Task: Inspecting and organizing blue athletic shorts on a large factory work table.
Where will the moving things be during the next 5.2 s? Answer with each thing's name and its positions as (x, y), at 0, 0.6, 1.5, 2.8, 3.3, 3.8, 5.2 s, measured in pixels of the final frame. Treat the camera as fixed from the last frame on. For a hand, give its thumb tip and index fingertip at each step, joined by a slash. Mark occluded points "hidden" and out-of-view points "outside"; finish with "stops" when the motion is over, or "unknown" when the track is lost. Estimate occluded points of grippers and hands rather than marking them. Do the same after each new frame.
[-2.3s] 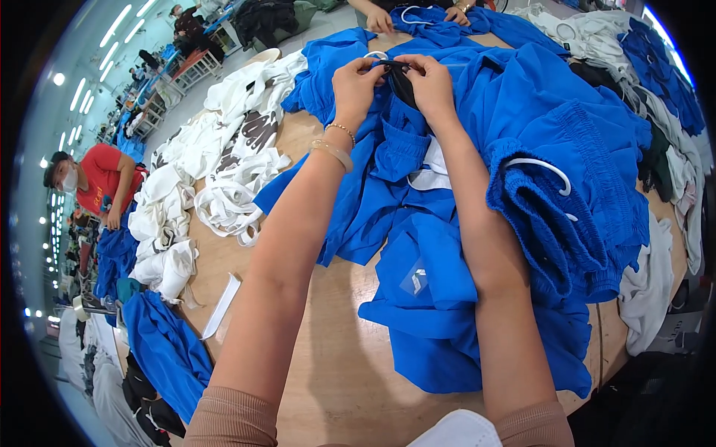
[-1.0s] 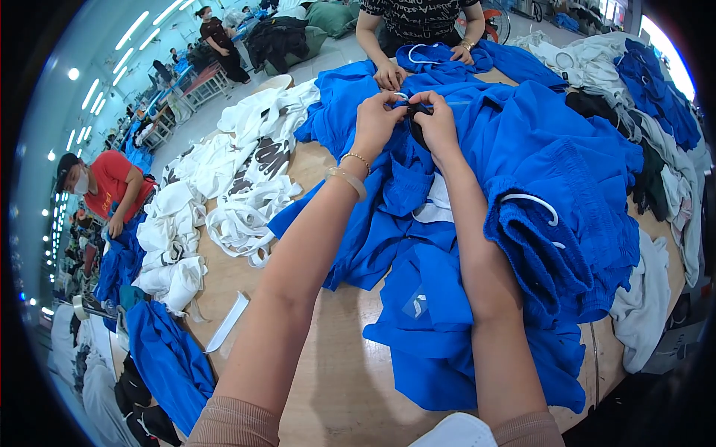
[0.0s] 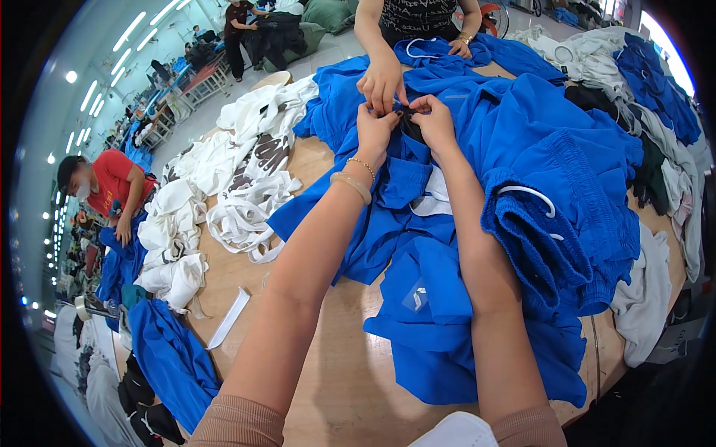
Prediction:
blue athletic shorts with white drawstring: (380, 190) (353, 194) (264, 185) stops
left hand: (397, 113)/(381, 102) (291, 271)/(285, 250) (310, 345)/(290, 326) stops
right hand: (410, 116)/(409, 106) (401, 105)/(402, 91) (333, 362)/(328, 348) (333, 361)/(329, 350) (334, 360)/(329, 348) (330, 361)/(328, 347) (336, 338)/(334, 328)

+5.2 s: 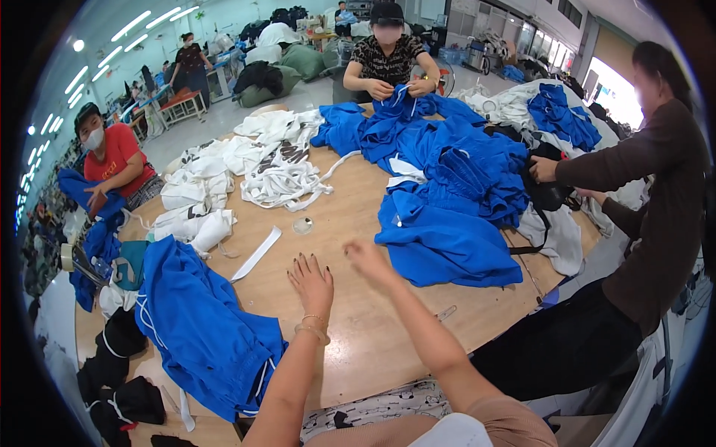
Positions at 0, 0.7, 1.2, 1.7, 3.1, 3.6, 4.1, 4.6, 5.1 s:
blue athletic shorts with white drawstring: (392, 121) (392, 121) (392, 121) (392, 121) (362, 125) (329, 108) (275, 374) (276, 378) (309, 357)
right hand: (350, 253)/(347, 250) (378, 198)/(375, 195) (390, 144)/(388, 141) (386, 125)/(386, 131) (378, 113)/(381, 114) (384, 77)/(375, 71) (311, 226)/(300, 230) (306, 233)/(275, 233) (334, 254)/(320, 236)

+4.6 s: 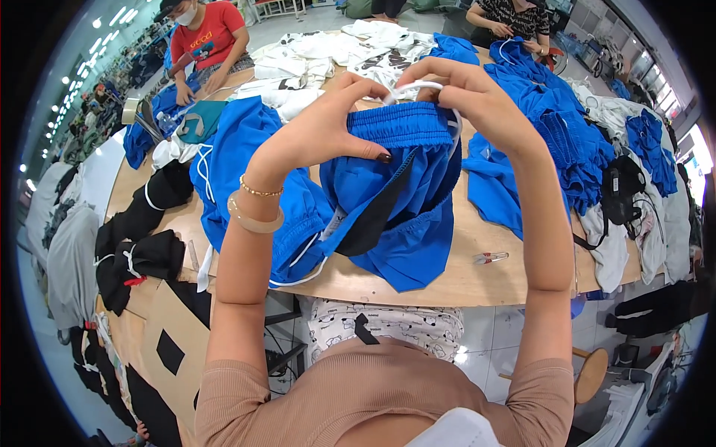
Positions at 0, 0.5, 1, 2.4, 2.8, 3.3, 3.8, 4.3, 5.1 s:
blue athletic shorts with white drawstring: (394, 190) (390, 218) (391, 220) (394, 216) (395, 215) (396, 213) (399, 212) (448, 205) (408, 158)
left hand: (381, 146)/(390, 98) (373, 195)/(384, 181) (371, 194)/(381, 179) (380, 177)/(393, 168) (379, 183)/(393, 170) (381, 178)/(390, 170) (384, 175)/(392, 170) (451, 164)/(456, 149) (291, 187)/(297, 180)
right hand: (436, 101)/(406, 92) (435, 145)/(426, 126) (426, 191)/(407, 179) (441, 182)/(418, 169) (445, 183)/(423, 169) (447, 181)/(428, 171) (442, 179)/(429, 172) (441, 153)/(415, 140) (480, 132)/(466, 109)

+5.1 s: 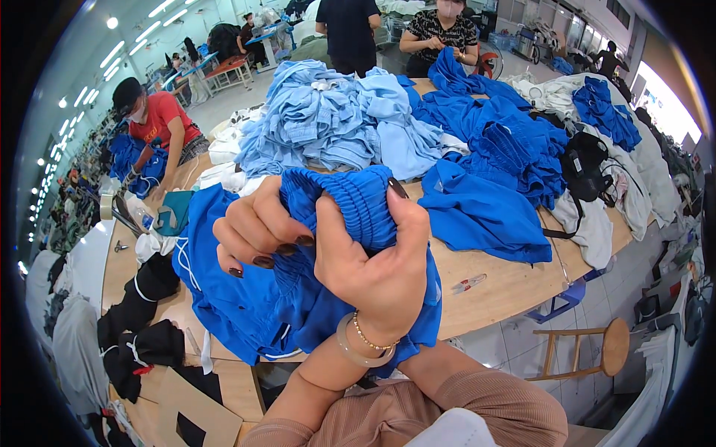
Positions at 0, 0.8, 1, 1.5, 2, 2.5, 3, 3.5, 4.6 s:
blue athletic shorts with white drawstring: (347, 229) (356, 239) (356, 242) (391, 250) (422, 160) (433, 165) (430, 171) stops
left hand: (248, 285)/(248, 281) (243, 286)/(238, 293) (230, 295)/(252, 287) (324, 245)/(326, 204) (402, 102)/(403, 104) (427, 103)/(427, 106) (436, 109)/(437, 114) (436, 116)/(437, 120) (438, 116)/(439, 120)
right hand: (395, 194)/(370, 183) (392, 198)/(368, 179) (389, 203)/(366, 182) (343, 211)/(344, 170) (451, 101)/(448, 103) (452, 106)/(454, 107) (451, 113)/(452, 115) stops

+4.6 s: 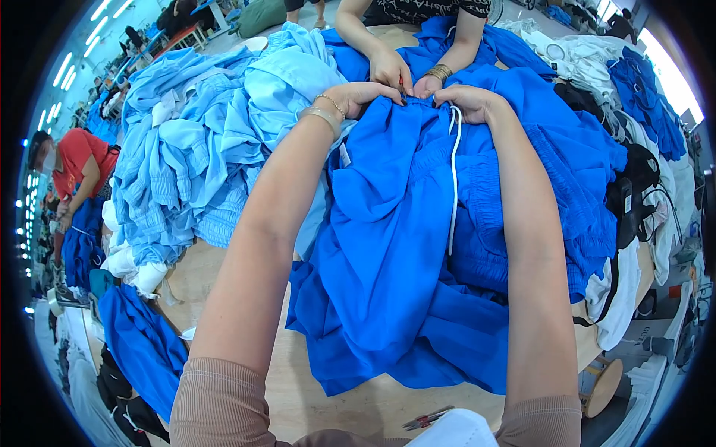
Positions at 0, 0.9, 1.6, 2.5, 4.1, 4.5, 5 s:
blue athletic shorts with white drawstring: (392, 212) (388, 212) (387, 215) (387, 214) (370, 94) stops
left hand: (405, 102)/(408, 107) (401, 100)/(405, 106) (403, 99)/(405, 107) (402, 94)/(402, 96) (315, 252)/(296, 226) stops

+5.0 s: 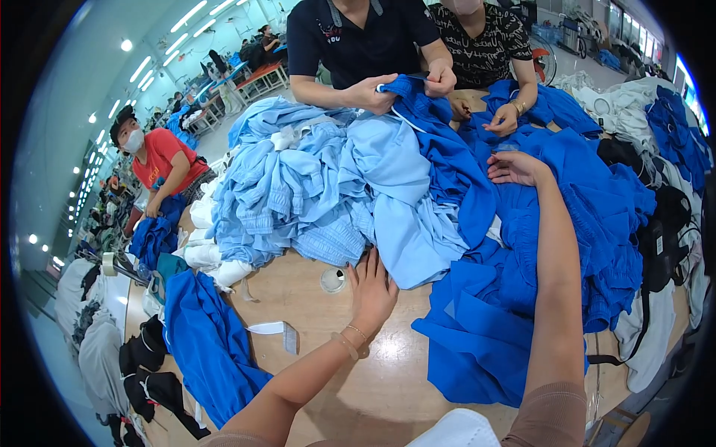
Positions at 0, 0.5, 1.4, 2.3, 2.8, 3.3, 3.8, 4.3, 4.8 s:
left hand: (395, 277)/(380, 253) (396, 277)/(380, 253) (380, 281)/(365, 263) (379, 287)/(364, 271) (378, 286)/(364, 270) unknown

